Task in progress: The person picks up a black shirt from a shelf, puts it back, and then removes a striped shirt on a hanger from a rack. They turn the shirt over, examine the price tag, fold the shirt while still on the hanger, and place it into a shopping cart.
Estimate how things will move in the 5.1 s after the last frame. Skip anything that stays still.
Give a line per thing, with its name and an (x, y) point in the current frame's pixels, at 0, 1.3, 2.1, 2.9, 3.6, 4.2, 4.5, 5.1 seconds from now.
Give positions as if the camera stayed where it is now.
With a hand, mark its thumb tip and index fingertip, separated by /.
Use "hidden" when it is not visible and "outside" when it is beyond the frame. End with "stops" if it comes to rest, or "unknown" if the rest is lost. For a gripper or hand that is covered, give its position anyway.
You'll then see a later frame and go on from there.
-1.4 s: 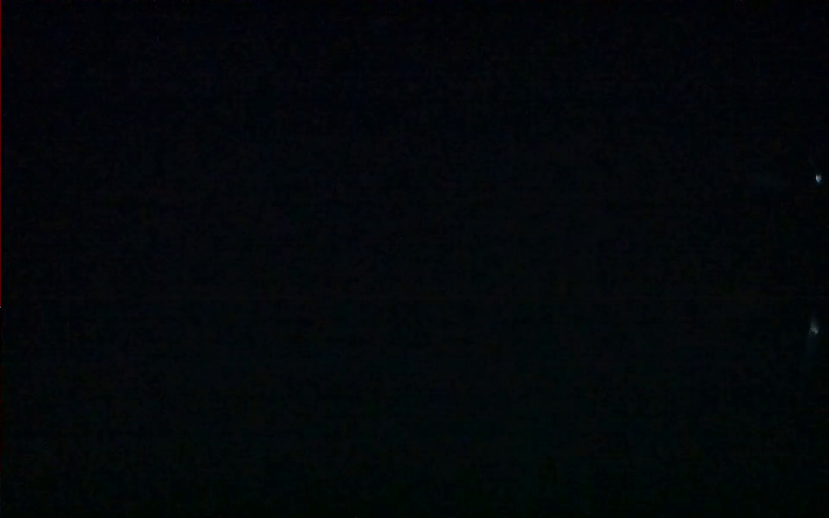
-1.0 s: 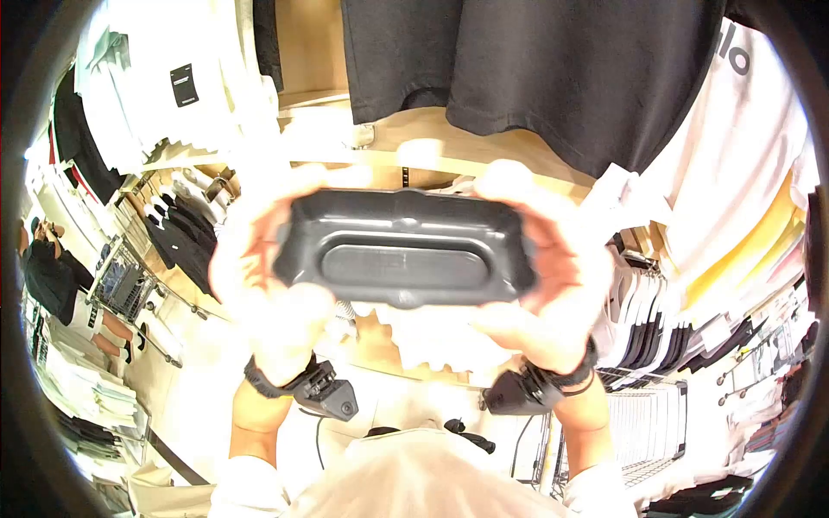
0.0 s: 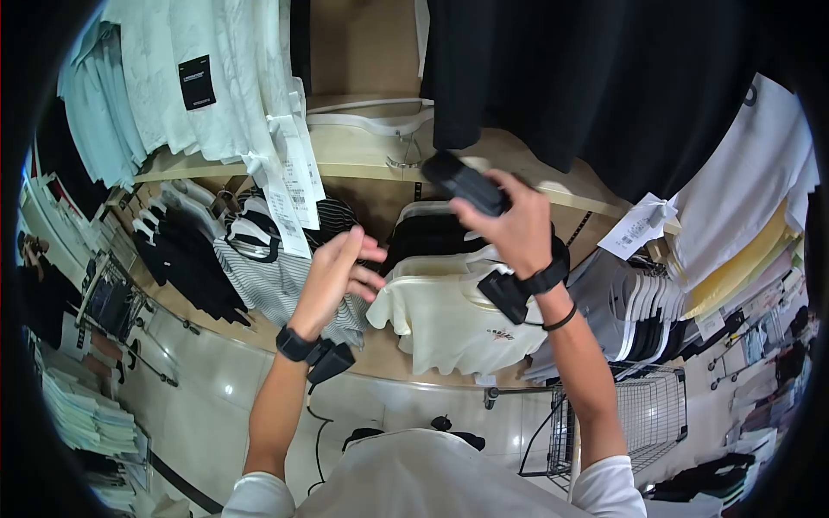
black plastic cover: (465, 183) (484, 130) (479, 120) hidden hidden hidden hidden hidden
left hand: (358, 233)/(376, 256) (305, 414)/(304, 419) (306, 421)/(304, 426) (396, 357)/(399, 365) (399, 379)/(400, 379) (385, 375)/(391, 375) (398, 383)/(404, 386) (381, 386)/(388, 390)
right hand: (457, 209)/(485, 181) (451, 141)/(482, 137) (463, 433)/(465, 433) (361, 402)/(355, 402) (382, 426)/(365, 428) (391, 432)/(374, 435) (392, 432)/(376, 437) (421, 400)/(404, 407)

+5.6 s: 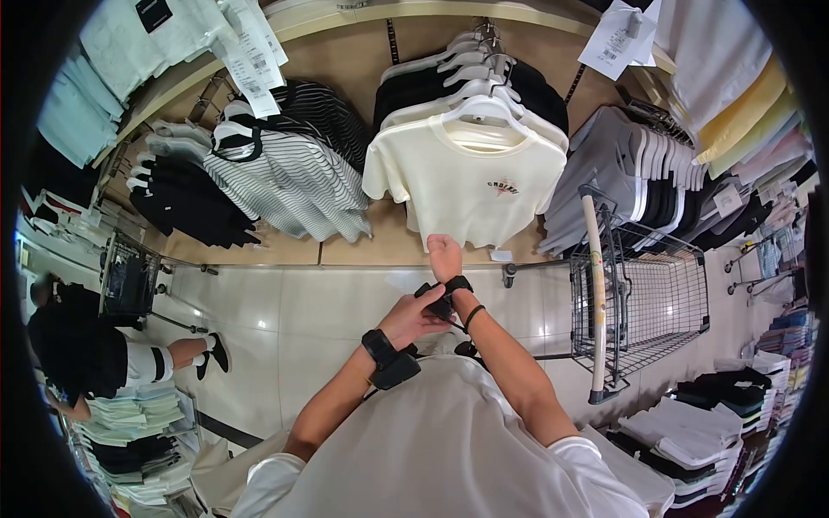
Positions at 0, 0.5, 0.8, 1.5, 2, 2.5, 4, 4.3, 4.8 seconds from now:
left hand: (438, 287)/(449, 302) (436, 288)/(440, 291) (438, 291)/(445, 293) (383, 262)/(393, 268) (359, 247)/(362, 245) (365, 246)/(370, 248) (489, 337)/(481, 334) (488, 338)/(484, 334) (490, 343)/(486, 342)
right hand: (431, 240)/(429, 238) (424, 242)/(419, 235) (424, 250)/(419, 243) (425, 252)/(420, 254) (370, 297)/(362, 306) (374, 291)/(366, 298) (495, 241)/(488, 239) (499, 249)/(492, 250) (490, 274)/(485, 276)

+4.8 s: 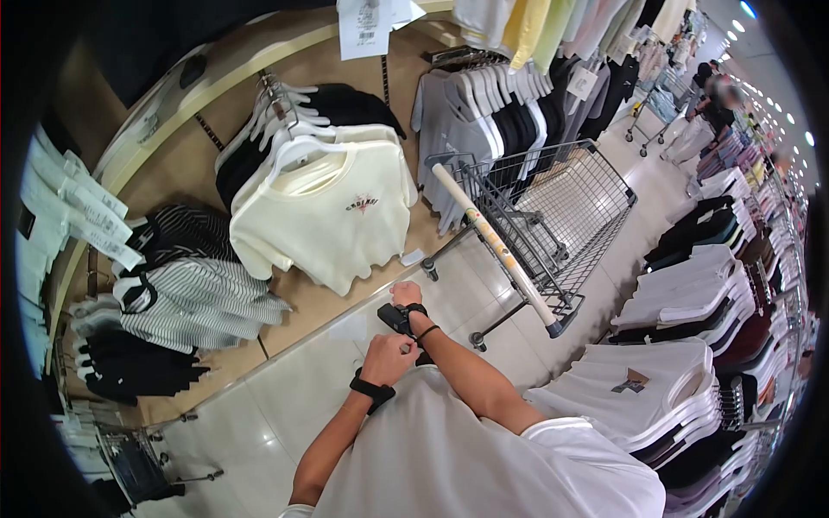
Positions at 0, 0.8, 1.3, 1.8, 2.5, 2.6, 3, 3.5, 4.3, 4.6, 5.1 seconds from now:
metal shopping cart with cream handle: (544, 228) (543, 225) (528, 234) (516, 253) (480, 308) (479, 319) (449, 353) (415, 352) (378, 334) (368, 332) (289, 338)
left hand: (414, 347)/(411, 347) (343, 423)/(348, 428) (360, 437)/(363, 438) (344, 466)/(351, 467) (328, 494)/(333, 491) (329, 496)/(332, 493) (301, 493)/(304, 496) (248, 460)/(253, 463) (229, 429)/(233, 436) (207, 407)/(210, 409) (82, 301)/(75, 289)
right hand: (395, 284)/(393, 288) (491, 254)/(512, 264) (481, 282)/(503, 291) (459, 313)/(488, 315) (420, 394)/(449, 396) (415, 405)/(445, 407) (354, 415)/(380, 415) (314, 408)/(325, 411) (270, 386)/(283, 383) (258, 382)/(272, 378) (162, 335)/(162, 321)

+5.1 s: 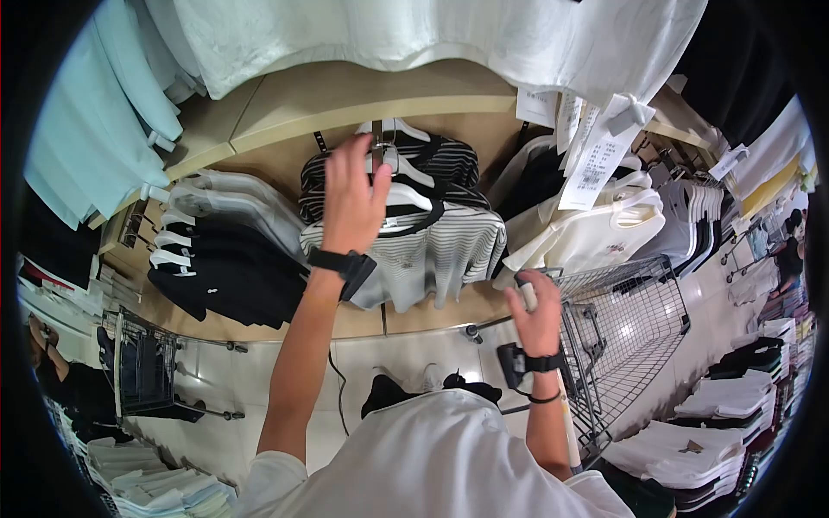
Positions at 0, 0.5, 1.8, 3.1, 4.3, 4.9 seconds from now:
white striped shirt with black collar on hanger: (408, 250) (400, 240) (393, 269) (414, 269) (385, 353) (388, 329)
left hand: (376, 169)/(364, 141) (386, 168)/(376, 143) (356, 234)/(348, 229) (346, 248)/(333, 238) (300, 349)/(303, 335) (298, 329)/(288, 319)
right hand: (510, 294)/(525, 277) (416, 226)/(430, 194) (421, 231)/(434, 227) (434, 234)/(448, 229) (383, 343)/(401, 334) (385, 320)/(404, 310)

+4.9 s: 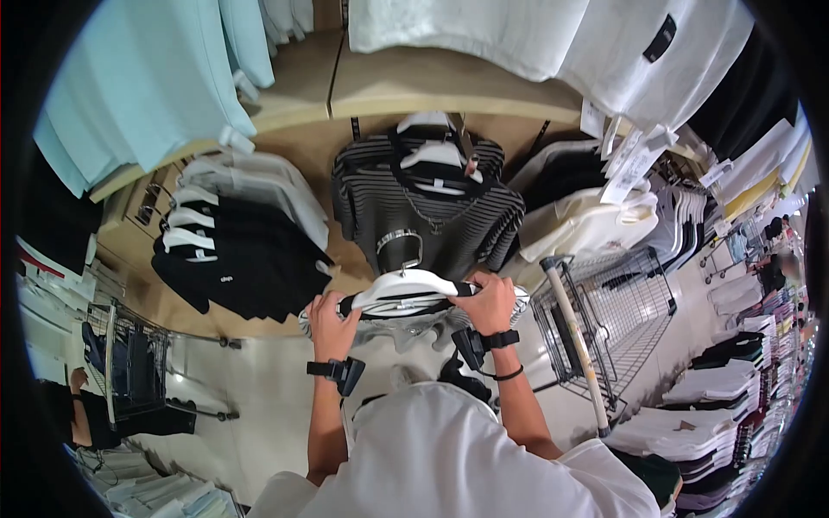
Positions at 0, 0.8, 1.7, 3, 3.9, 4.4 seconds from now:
white striped shirt with black collar on hanger: (409, 317) (409, 321) (413, 340) (397, 337) (379, 304) (393, 314)
left hand: (356, 310)/(344, 300) (359, 325)/(346, 316) (358, 343)/(356, 327) (335, 328)/(335, 311) (399, 330)/(401, 330) (392, 355)/(408, 342)
right hand: (452, 296)/(469, 286) (446, 300)/(461, 289) (451, 315)/(462, 303) (441, 314)/(464, 298) (446, 292)/(473, 290) (457, 295)/(483, 292)

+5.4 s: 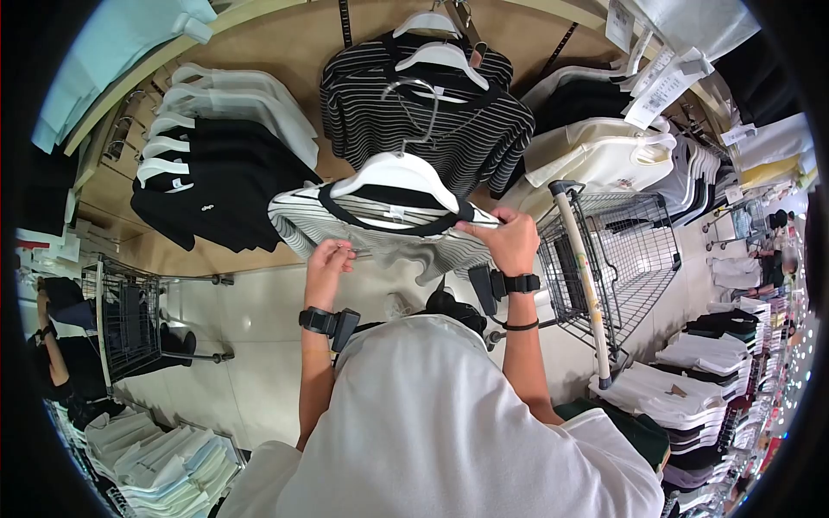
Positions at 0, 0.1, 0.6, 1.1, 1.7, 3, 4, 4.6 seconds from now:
white striped shirt with black collar on hanger: (389, 234) (394, 239) (410, 251) (414, 256) (392, 258) (385, 253) (408, 232) (411, 243)
left hand: (346, 247)/(351, 249) (340, 249)/(343, 249) (348, 226)/(333, 207) (351, 224)/(341, 216) (388, 240)/(386, 236) (338, 225)/(350, 219) (349, 259)/(388, 238) (351, 241)/(389, 234)
right hand: (459, 227)/(487, 225) (463, 234)/(489, 234) (469, 250)/(494, 248) (473, 246)/(492, 239) (436, 254)/(458, 243) (437, 249)/(459, 241) (464, 240)/(487, 235) (463, 243)/(485, 238)

